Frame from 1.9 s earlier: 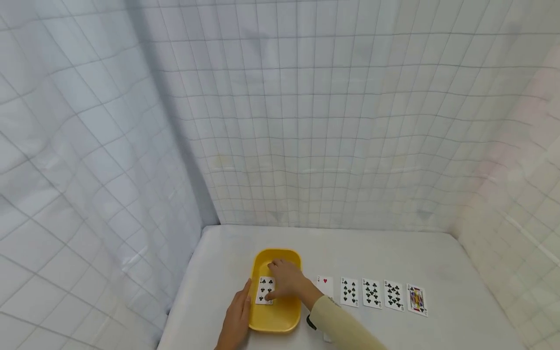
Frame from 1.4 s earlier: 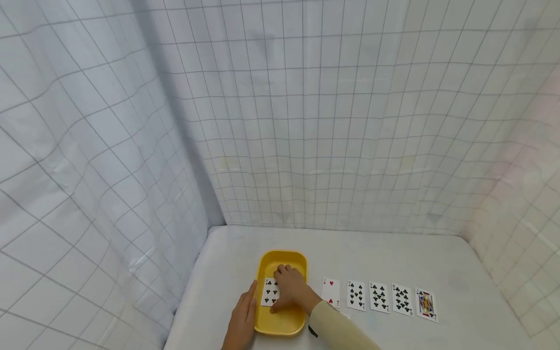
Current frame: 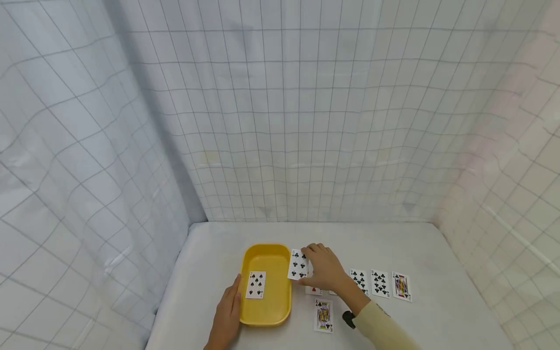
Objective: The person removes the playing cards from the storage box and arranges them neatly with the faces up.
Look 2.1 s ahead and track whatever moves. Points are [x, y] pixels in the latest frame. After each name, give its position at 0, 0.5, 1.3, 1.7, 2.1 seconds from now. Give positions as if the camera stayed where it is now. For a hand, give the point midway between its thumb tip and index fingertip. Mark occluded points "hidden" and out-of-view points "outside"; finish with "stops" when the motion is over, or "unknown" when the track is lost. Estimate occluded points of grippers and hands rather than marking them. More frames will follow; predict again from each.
six of clubs card: [298, 264] [339, 291] [354, 315] stops
right hand: [290, 266] [330, 294] [344, 315] [338, 303] [309, 269]

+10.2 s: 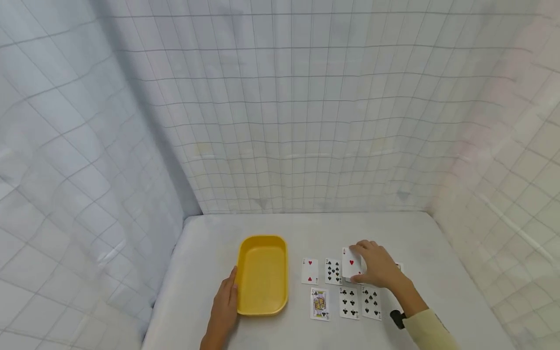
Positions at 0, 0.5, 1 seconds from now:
ace of hearts card: [352, 262] [390, 293] [396, 307]
right hand: [340, 262] [380, 293] [385, 308]

